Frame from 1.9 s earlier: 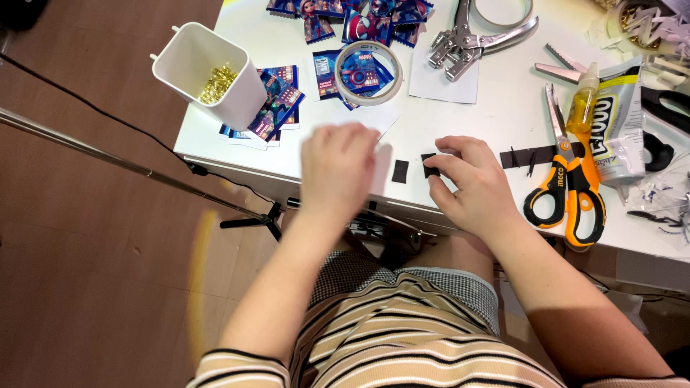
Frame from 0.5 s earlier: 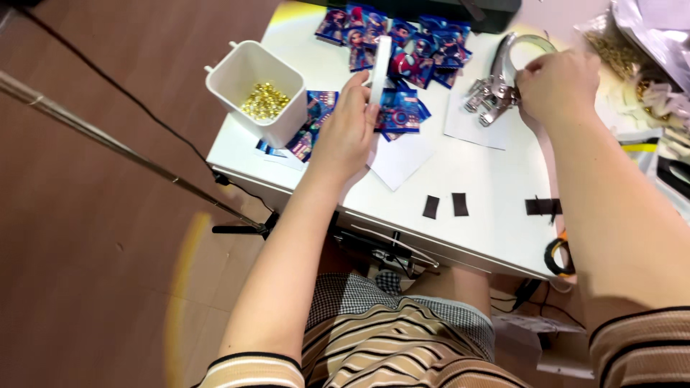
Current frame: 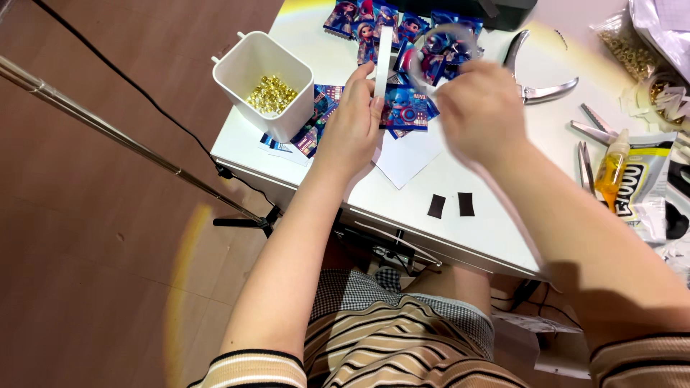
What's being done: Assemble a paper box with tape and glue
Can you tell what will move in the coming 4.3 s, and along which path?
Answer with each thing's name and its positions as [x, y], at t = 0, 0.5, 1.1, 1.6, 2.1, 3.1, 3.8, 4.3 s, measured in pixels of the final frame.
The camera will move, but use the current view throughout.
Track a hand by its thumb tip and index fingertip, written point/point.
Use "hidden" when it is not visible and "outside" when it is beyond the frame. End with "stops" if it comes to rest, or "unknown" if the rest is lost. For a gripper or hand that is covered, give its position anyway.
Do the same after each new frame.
white double-sided tape roll: [384, 65] [378, 57] [535, 234] [543, 277] [559, 244] [562, 197] [581, 235] [574, 226]
thin clear tape roll: [443, 58] [413, 105] stops
small black rectangular piece: [437, 206] [437, 206] [437, 206] [437, 206] [437, 206] [445, 209] [477, 220] [479, 221]
left hand: [378, 94]/[377, 101] [378, 106]/[377, 99] [502, 258]/[499, 223] [483, 253]/[490, 253] [491, 280]/[488, 273] [442, 218]/[437, 207] [476, 227]/[471, 222] [478, 231]/[477, 216]
right hand: [442, 95]/[440, 93] [465, 118]/[460, 102] [498, 257]/[499, 226] [503, 309]/[509, 262] [505, 259]/[507, 242] [491, 212]/[514, 194] [477, 225]/[518, 214] [475, 241]/[516, 214]

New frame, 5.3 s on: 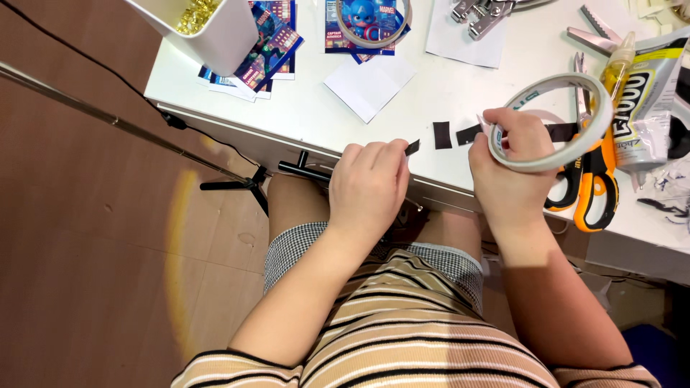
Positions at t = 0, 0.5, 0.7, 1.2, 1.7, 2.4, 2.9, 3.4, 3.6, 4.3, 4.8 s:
white double-sided tape roll: [551, 122] [516, 129] [506, 118] [509, 123] [473, 106] [465, 103] [460, 112] [499, 113] [505, 117] [504, 131] [523, 114]
small black rectangular piece: [412, 148] [415, 152] [411, 153] [406, 144] [405, 146] [403, 145] [402, 143] [415, 149] [424, 152] [431, 169] [440, 167]
left hand: [398, 154]/[402, 147] [401, 156]/[405, 146] [400, 161]/[398, 154] [418, 166]/[398, 153] [394, 164]/[395, 154] [396, 161]/[395, 152] [397, 161]/[394, 156] [419, 157]/[414, 143] [427, 156]/[428, 150] [428, 162]/[433, 167] [438, 156]/[440, 165]
right hand: [487, 137]/[488, 114] [451, 141]/[468, 127] [444, 126]/[457, 112] [435, 131]/[453, 120] [421, 146]/[424, 127] [416, 144]/[412, 126] [410, 144]/[410, 120] [431, 146]/[442, 129] [433, 151]/[448, 134] [431, 164]/[448, 154] [456, 161]/[476, 141]

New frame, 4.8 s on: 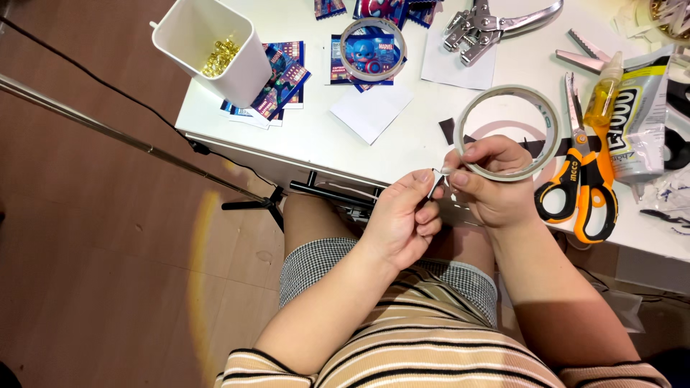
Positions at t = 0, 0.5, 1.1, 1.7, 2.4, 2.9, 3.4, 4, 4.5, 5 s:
white double-sided tape roll: [507, 133] [528, 129] [548, 134] [548, 158] [531, 161] [555, 151] [568, 149] stops
small black rectangular piece: [434, 183] [370, 155] [355, 120] [351, 124] stops
left hand: [431, 173]/[434, 181] [364, 159]/[370, 147] [347, 124]/[344, 125] [463, 186]/[462, 179] [452, 176]/[452, 174] [452, 166]/[445, 156] [448, 137]/[443, 140] [448, 134]/[448, 139] [455, 123]/[468, 122] [453, 134]/[448, 121]
right hand: [448, 177]/[466, 158] [493, 159]/[501, 132] [518, 147]/[528, 132] [477, 180]/[499, 168] [460, 183]/[478, 171] [469, 168]/[486, 164] [492, 154]/[516, 141] [508, 153]/[529, 141] stops

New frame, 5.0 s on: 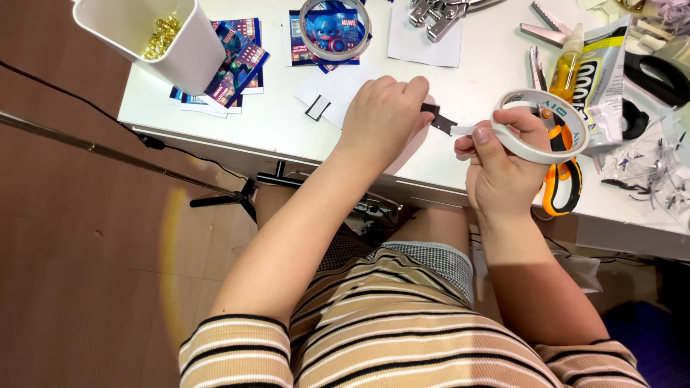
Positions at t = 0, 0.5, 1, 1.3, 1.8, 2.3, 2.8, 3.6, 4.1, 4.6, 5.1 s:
white double-sided tape roll: [539, 126] [527, 120] [496, 115] [489, 120] [490, 127] [497, 121] [496, 128] [507, 213] [588, 22] [513, 48] [506, 54]
small black rectangular piece: [429, 110] [415, 114] [405, 131] [412, 139] [414, 141] [412, 146] [410, 151] [429, 161] [367, 152] [374, 163] [394, 170]
left hand: [424, 113]/[418, 99] [403, 118]/[413, 106] [389, 136]/[402, 125] [397, 144]/[408, 131] [406, 146]/[409, 135] [407, 151]/[408, 138] [420, 153]/[420, 145] [428, 158]/[433, 159] [369, 158]/[373, 136] [373, 165]/[372, 161] [394, 177]/[393, 174]
right hand: [482, 129]/[503, 117] [468, 127]/[489, 114] [430, 131]/[449, 116] [420, 136]/[438, 120] [416, 141]/[437, 124] [419, 135]/[442, 118] [427, 146]/[445, 126] [463, 183]/[469, 167] [513, 79]/[508, 56] [480, 76]/[513, 62] [413, 173]/[408, 161]

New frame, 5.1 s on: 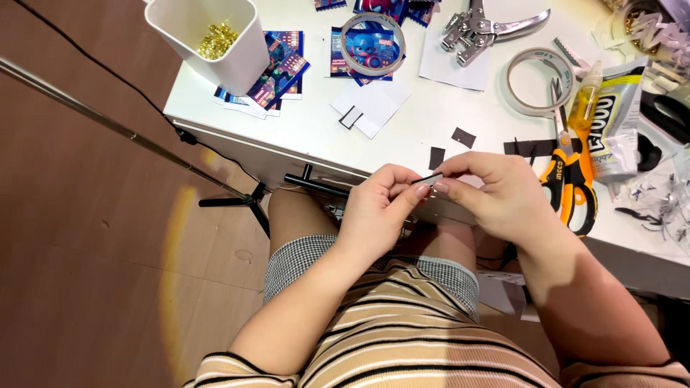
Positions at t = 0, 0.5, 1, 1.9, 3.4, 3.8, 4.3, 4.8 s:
white double-sided tape roll: [538, 81] [538, 81] [532, 83] [535, 133] [522, 192] [522, 193] [525, 205] [522, 193]
small black rectangular piece: [428, 179] [500, 69] [485, 66] stops
small black rectangular piece: [437, 158] [437, 158] [437, 158] [466, 169] [426, 185] [431, 190] [432, 191] [433, 197]
left hand: [423, 186]/[422, 184] [418, 196]/[420, 189] [422, 177]/[418, 176] [469, 176]/[461, 170] [396, 180]/[428, 167] [401, 193]/[439, 175] [427, 200]/[438, 173] [426, 209]/[432, 173]
right hand: [441, 184]/[438, 173] [523, 63]/[514, 66] [518, 50]/[522, 44] [543, 146]/[548, 130] [456, 191]/[473, 187] [453, 188]/[468, 187] [448, 199]/[466, 193] [446, 197]/[473, 185]

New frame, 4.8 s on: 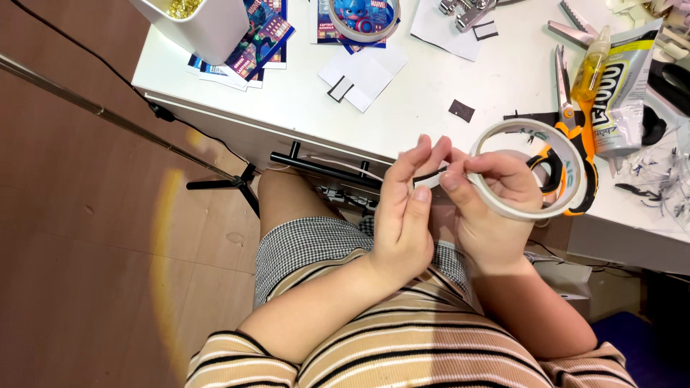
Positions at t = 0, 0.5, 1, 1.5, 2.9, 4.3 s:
white double-sided tape roll: [525, 169] [530, 171] [571, 221] [599, 272] [585, 197] [576, 141]
small black rectangular piece: [429, 176] [430, 183] [434, 179] [462, 180] [466, 170] [428, 15]
left hand: [422, 188]/[428, 148] [446, 182]/[451, 167] [444, 185]/[450, 176] [476, 189]/[481, 180] [466, 181]/[462, 158] [461, 92]/[459, 90]
right hand: [443, 175]/[472, 162] [453, 184]/[473, 166] [456, 192]/[487, 198] [494, 204]/[522, 227] [482, 178]/[562, 151] [519, 131]/[538, 121]

